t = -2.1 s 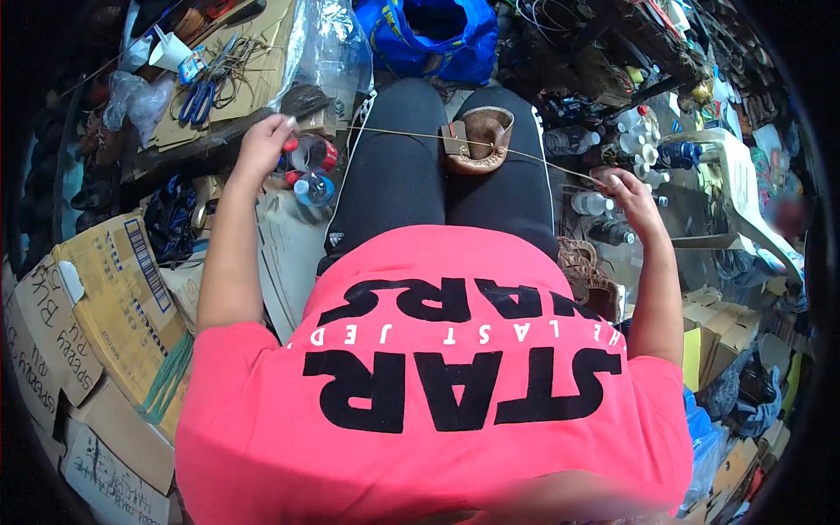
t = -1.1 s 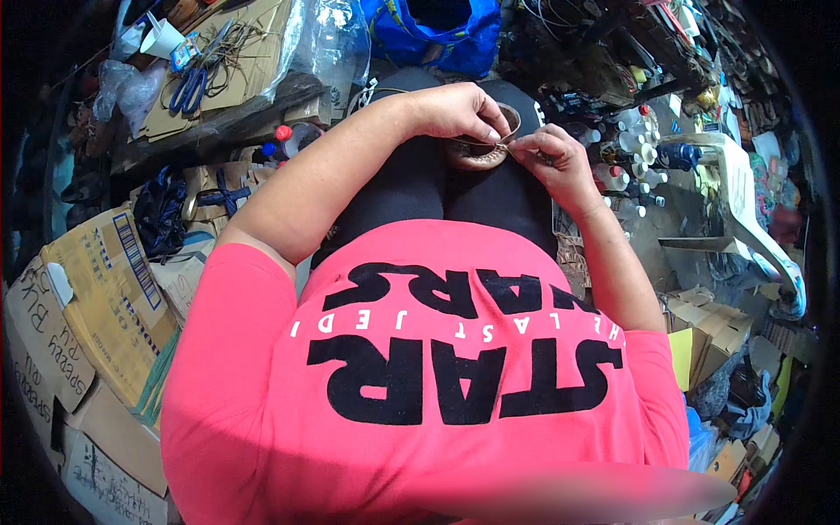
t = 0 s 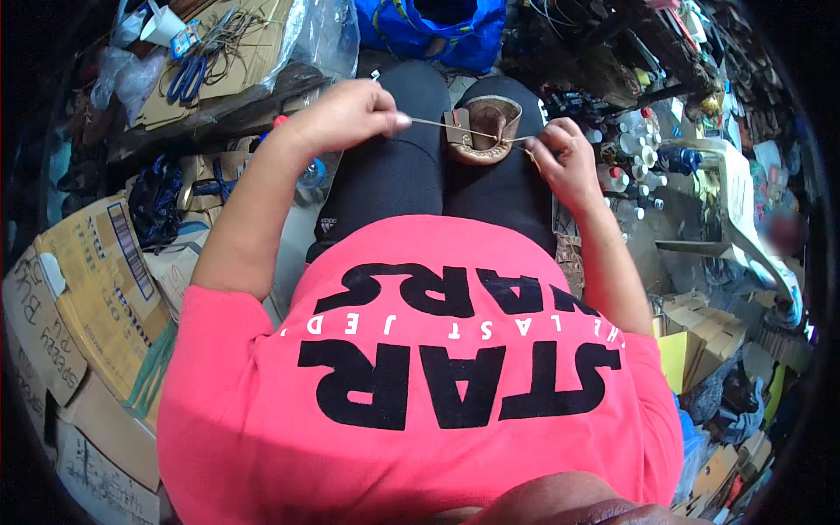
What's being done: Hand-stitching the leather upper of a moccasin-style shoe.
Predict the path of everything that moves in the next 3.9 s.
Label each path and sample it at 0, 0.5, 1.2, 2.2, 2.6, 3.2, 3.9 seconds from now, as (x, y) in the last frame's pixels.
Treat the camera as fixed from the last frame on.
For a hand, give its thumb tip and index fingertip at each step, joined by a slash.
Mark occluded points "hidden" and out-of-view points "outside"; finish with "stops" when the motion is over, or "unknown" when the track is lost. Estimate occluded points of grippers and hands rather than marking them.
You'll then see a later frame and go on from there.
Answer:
brown leather moccasin shoe: (482, 130) (482, 130) (497, 134) (485, 151) (482, 147) (483, 147) (485, 138)
tan stitching thread: (483, 134) (484, 129) (528, 157) (527, 168) (520, 162) (514, 161) (524, 152)
metal sewing needle: hidden hidden hidden (521, 175) (528, 150) (515, 155) (517, 136)
left hand: (401, 129)/(385, 130) (406, 38)/(389, 73) (486, 161)/(486, 143) (514, 148)/(504, 131) (505, 140)/(507, 136) (498, 142)/(513, 139) (500, 135)/(517, 132)
right hand: (529, 145)/(541, 142) (598, 127)/(592, 158) (516, 130)/(530, 125) (533, 191)/(551, 199) (559, 182)/(550, 165) (537, 177)/(527, 159) (548, 149)/(525, 137)

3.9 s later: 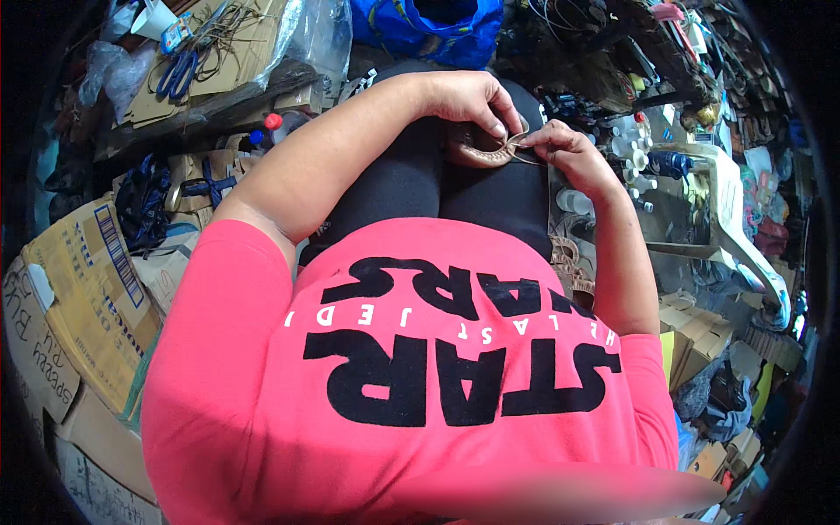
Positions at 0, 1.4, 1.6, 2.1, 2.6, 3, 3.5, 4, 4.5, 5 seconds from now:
tan stitching thread: (520, 156) (504, 146) (504, 146) (504, 148) (504, 148) (507, 145) (520, 145) (497, 137) (492, 135) (486, 134)
metal sewing needle: (514, 140) (503, 141) (503, 141) (501, 142) (492, 141) (483, 141) hidden hidden hidden hidden
left hand: (498, 139)/(515, 137) (466, 133)/(479, 131) (468, 135)/(480, 133) (475, 139)/(489, 136) (495, 142)/(490, 133) (481, 134)/(478, 128) (491, 138)/(493, 133) (401, 104)/(400, 100) (338, 95)/(342, 82) (400, 116)/(416, 83)
right hand: (544, 153)/(522, 141) (539, 155)/(514, 139) (542, 157)/(515, 140) (533, 159)/(511, 143) (508, 149)/(510, 142) (529, 156)/(535, 155) (554, 131)/(556, 127) (568, 149)/(564, 146) (575, 168)/(573, 155) (563, 169)/(560, 145)

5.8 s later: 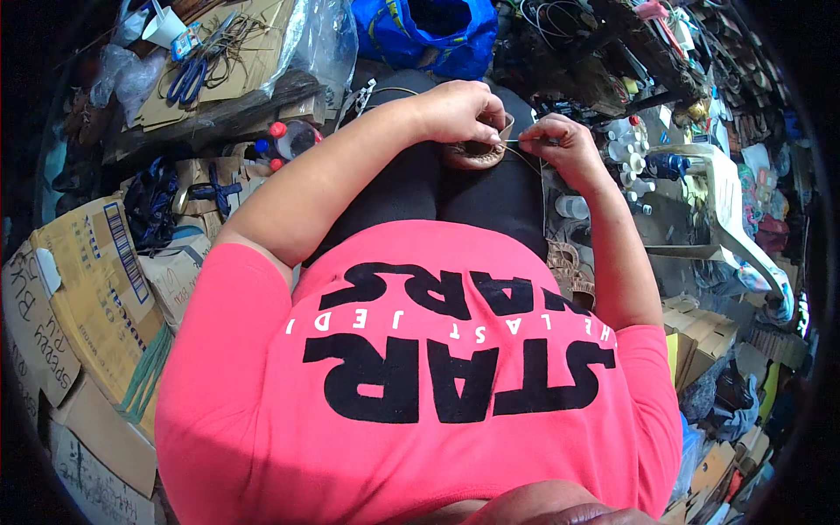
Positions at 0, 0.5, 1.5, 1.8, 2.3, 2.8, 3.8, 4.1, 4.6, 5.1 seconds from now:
tan stitching thread: (516, 151) (503, 146) (484, 138) (485, 135) (480, 137) (390, 82) (512, 163) (508, 158) stops
left hand: (494, 142)/(496, 127) (492, 146)/(500, 141) (394, 67)/(399, 68) (405, 28)/(416, 63) (377, 40)/(370, 66) (500, 133)/(495, 118) (498, 142)/(504, 140) stops
right hand: (527, 148)/(524, 137) (513, 161)/(512, 149) (534, 137)/(537, 136) (582, 121)/(567, 139) (593, 156)/(581, 173) (509, 159)/(528, 161) (532, 166)/(522, 153) (529, 164)/(519, 153) (529, 161)/(516, 149) (522, 160)/(513, 149)

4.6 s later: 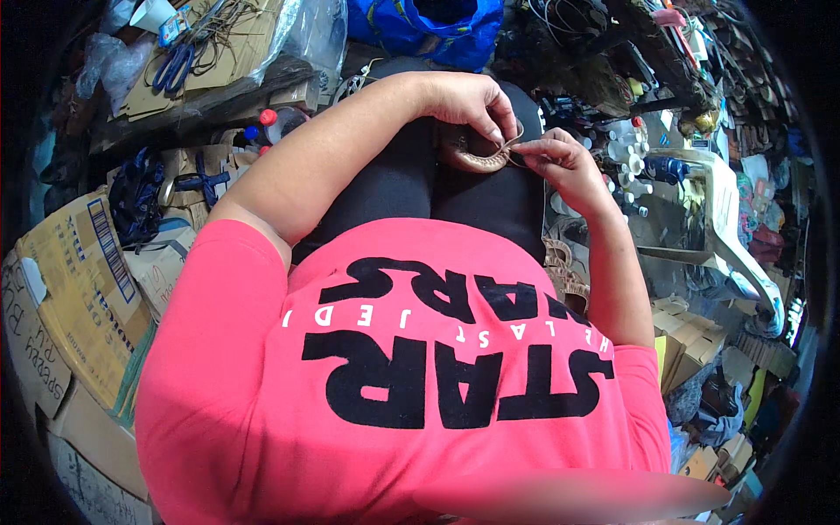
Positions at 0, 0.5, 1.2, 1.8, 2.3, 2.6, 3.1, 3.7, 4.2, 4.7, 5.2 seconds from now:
tan stitching thread: (512, 155) (510, 152) (478, 129) (494, 138) (501, 147) (502, 147) (505, 152) (516, 155) (503, 146) (523, 169) (491, 138)
left hand: (499, 142)/(509, 141) (495, 140)/(509, 135) (381, 93)/(382, 86) (467, 130)/(482, 126) (473, 137)/(488, 132) (475, 134)/(494, 132) (489, 142)/(488, 132) (488, 139)/(489, 135) (478, 139)/(477, 134) (530, 128)/(525, 142) (97, 73)/(93, 70)
right hand: (530, 161)/(517, 148) (522, 159)/(514, 147) (521, 167)/(513, 150) (528, 167)/(511, 147) (531, 158)/(509, 142) (531, 163)/(509, 144) (506, 150)/(504, 143) (542, 166)/(547, 162) (520, 152)/(514, 144) (553, 81)/(533, 85) (677, 245)/(682, 238)

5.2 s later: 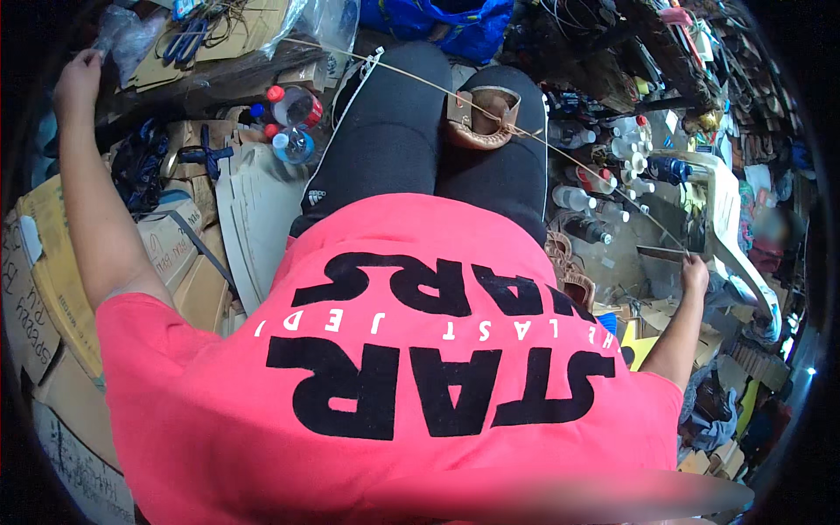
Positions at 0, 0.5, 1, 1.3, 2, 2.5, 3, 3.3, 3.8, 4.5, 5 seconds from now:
brown leather moccasin shoe: (482, 118) (482, 118) (487, 126) (485, 128) (483, 128) (486, 127) (483, 116) (483, 116) (494, 118) (481, 136) (478, 135)
tan stitching thread: (496, 119) (491, 121) (523, 132) (513, 129) (502, 128) (499, 126) (497, 115) (488, 116) (528, 142) (507, 140) (516, 152)
left hand: (110, 44)/(105, 42) (391, 89)/(380, 93) (493, 115)/(503, 95) (502, 123)/(499, 115) (483, 129)/(499, 129) (489, 114)/(493, 102) (443, 19)/(454, 56) (410, 13)/(386, 49) (469, 138)/(474, 121) (502, 128)/(505, 115) (503, 131)/(500, 126)
right hand: (675, 243)/(680, 237) (552, 147)/(553, 159) (540, 128)/(535, 118) (527, 133)/(522, 123) (529, 142)/(510, 137) (517, 133)/(511, 122) (585, 103)/(560, 99) (584, 117)/(576, 138) (521, 119)/(521, 88) (509, 145)/(521, 153) (547, 172)/(541, 158)

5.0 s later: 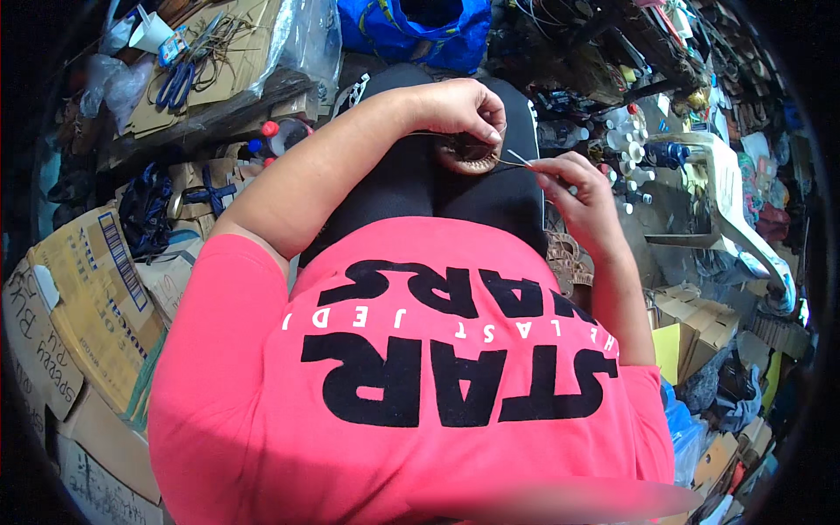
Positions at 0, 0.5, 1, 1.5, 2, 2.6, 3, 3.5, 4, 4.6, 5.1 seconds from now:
tan stitching thread: (509, 163) (504, 162) (488, 145) (482, 144) (477, 151) (490, 148) (494, 155) (494, 152) (492, 146) (499, 148) (508, 145)
metal sewing needle: (517, 157) (509, 154) (501, 148) (494, 144) (486, 142) (491, 146) (487, 144) (478, 143) (469, 142) hidden hidden
left hand: (495, 143)/(491, 137) (487, 143)/(500, 140) (494, 140)/(503, 140) (487, 140)/(500, 138) (441, 145)/(457, 138) (455, 138)/(473, 134) (466, 134)/(482, 132) (471, 142)/(474, 131) (463, 136)/(462, 131) (478, 141)/(473, 136) (463, 132)/(464, 128)
right hand: (542, 179)/(535, 166) (532, 171)/(523, 158) (524, 166)/(515, 152) (514, 159)/(506, 148) (515, 176)/(502, 157) (525, 161)/(502, 147) (527, 162)/(499, 145) (502, 154)/(498, 140) (519, 157)/(523, 151) (518, 153)/(519, 145) (576, 135)/(576, 123)

